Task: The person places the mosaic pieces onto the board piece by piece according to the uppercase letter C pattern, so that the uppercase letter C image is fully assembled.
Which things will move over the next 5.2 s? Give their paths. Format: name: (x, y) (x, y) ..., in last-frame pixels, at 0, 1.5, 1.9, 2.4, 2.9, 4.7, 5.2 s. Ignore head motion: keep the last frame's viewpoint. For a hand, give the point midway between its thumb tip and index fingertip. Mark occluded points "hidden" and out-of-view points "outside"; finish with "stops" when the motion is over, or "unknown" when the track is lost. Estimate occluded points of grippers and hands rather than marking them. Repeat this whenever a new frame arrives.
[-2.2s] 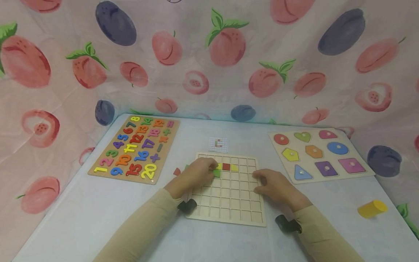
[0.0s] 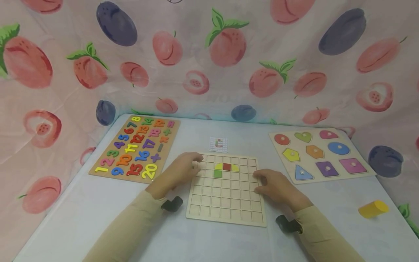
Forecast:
green square mosaic tile: (188, 168) (188, 168) (188, 168) (188, 168) (188, 168) (190, 168) (196, 173)
left hand: (203, 163) (190, 166) (187, 167) (189, 167) (188, 167) (191, 167) (198, 172)

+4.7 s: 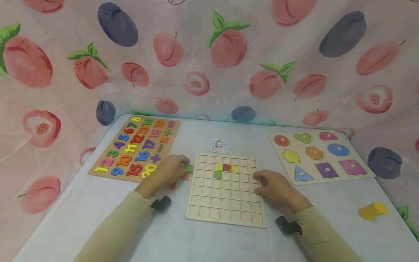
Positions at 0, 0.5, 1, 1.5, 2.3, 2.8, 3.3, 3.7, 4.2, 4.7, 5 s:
green square mosaic tile: (190, 168) (196, 173) (203, 181) (210, 183) (214, 184) stops
left hand: (191, 168) (198, 173) (204, 179) (210, 181) (215, 180) (216, 180) (217, 180) (218, 180) (216, 178) (203, 173) (195, 172)

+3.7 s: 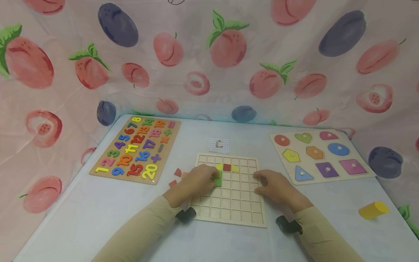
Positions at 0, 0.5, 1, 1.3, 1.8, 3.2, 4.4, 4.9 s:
left hand: (218, 180) (216, 177) (204, 172) (195, 172) (184, 174) (185, 170) stops

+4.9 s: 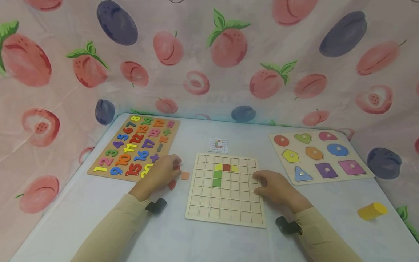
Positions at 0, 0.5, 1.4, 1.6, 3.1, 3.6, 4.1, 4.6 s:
red quarter-circle mosaic tile: (177, 167) (177, 167) (184, 168) (188, 170) (213, 189) (215, 190) stops
left hand: (183, 167) (183, 168) (191, 168) (194, 171) (218, 191) (221, 192) (219, 190) (219, 189)

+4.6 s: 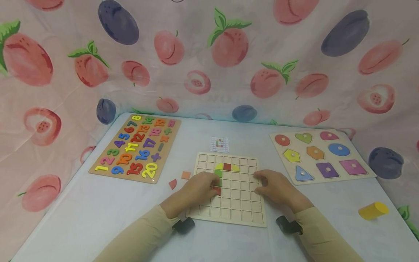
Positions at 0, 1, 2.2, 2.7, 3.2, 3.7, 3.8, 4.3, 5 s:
orange square mosaic tile: (186, 175) (186, 175) (186, 175) (187, 177) (186, 176) (187, 177) (187, 177) (194, 177) (213, 184)
left hand: (220, 188) (215, 184) (190, 173) (188, 174) (187, 174) (188, 175) (188, 174) (196, 175) (212, 182)

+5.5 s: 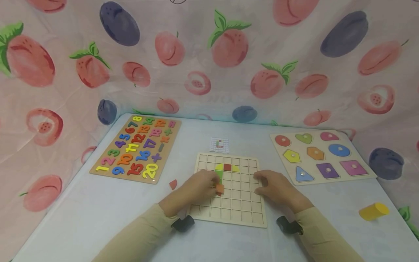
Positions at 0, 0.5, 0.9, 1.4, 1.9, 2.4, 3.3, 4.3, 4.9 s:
left hand: (220, 188) (224, 188) (225, 190) (226, 190) (226, 191) (226, 190) (206, 179) (181, 177) (179, 179)

